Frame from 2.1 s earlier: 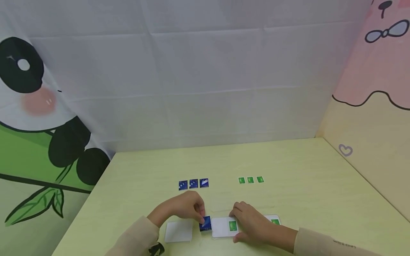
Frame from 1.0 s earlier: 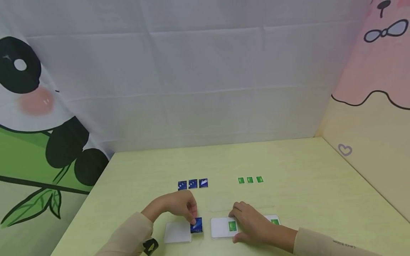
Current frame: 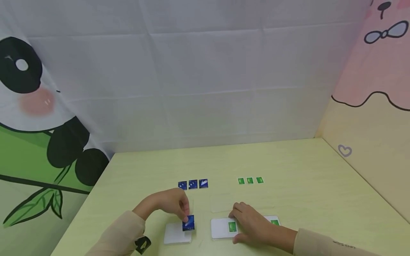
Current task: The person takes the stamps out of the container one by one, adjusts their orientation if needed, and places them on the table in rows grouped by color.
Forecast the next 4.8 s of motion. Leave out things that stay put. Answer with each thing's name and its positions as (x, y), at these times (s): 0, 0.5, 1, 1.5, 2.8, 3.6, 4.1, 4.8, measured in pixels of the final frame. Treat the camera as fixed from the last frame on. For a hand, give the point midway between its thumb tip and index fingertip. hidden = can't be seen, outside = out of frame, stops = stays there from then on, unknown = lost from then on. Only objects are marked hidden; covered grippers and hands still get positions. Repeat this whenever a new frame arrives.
blue stamp: (188, 223) (187, 222) (186, 220) (185, 218) (181, 210) (178, 204) (177, 203) (172, 201)
left hand: (182, 218) (181, 217) (180, 214) (178, 212) (175, 205) (172, 198) (171, 197) (166, 196)

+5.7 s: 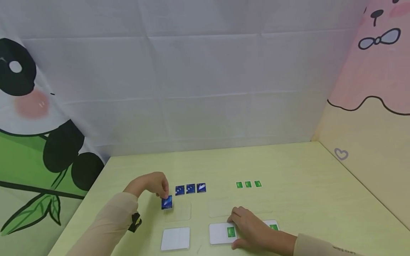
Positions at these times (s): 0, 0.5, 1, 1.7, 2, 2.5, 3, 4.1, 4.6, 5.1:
blue stamp: (167, 203) (166, 201) (167, 196) (168, 195) (168, 193) stops
left hand: (161, 197) (160, 196) (160, 192) (162, 189) (163, 188) (164, 187) (164, 187) (164, 187) (165, 187) (165, 190)

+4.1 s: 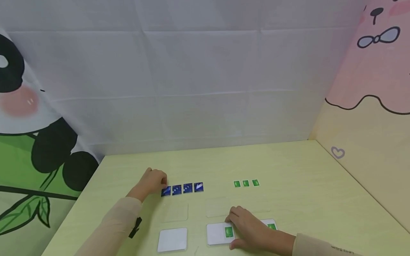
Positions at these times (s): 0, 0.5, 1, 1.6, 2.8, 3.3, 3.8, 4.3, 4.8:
left hand: (161, 186) (162, 187) (162, 190) (160, 193) (163, 196) (165, 198) (170, 201) (174, 204) (177, 208)

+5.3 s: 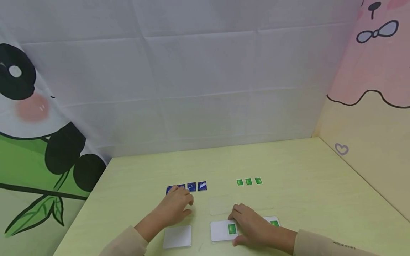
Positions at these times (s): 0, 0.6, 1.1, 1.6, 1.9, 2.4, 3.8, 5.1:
left hand: (186, 208) (193, 211) (199, 212) (203, 215) (207, 218) (213, 221) (222, 225) (225, 225)

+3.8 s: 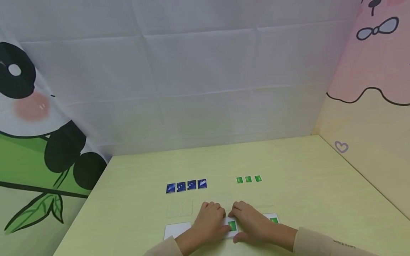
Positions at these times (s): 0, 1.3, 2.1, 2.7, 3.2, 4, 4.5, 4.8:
green stamp: (232, 226) (232, 226) (231, 225) (229, 223) (226, 222) (223, 221) stops

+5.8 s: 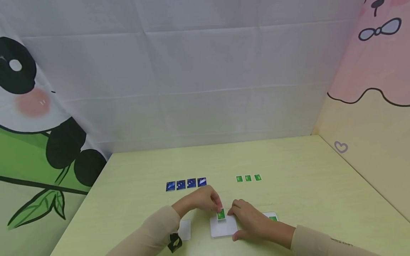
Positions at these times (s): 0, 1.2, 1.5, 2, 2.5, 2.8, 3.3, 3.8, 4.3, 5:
green stamp: (220, 214) (218, 205) (219, 202) (221, 196) (222, 192) (223, 190) (224, 190) (225, 189) (226, 187) (227, 183)
left hand: (215, 210) (212, 201) (212, 198) (215, 192) (216, 188) (217, 187) (218, 186) (218, 186) (220, 183) (221, 180)

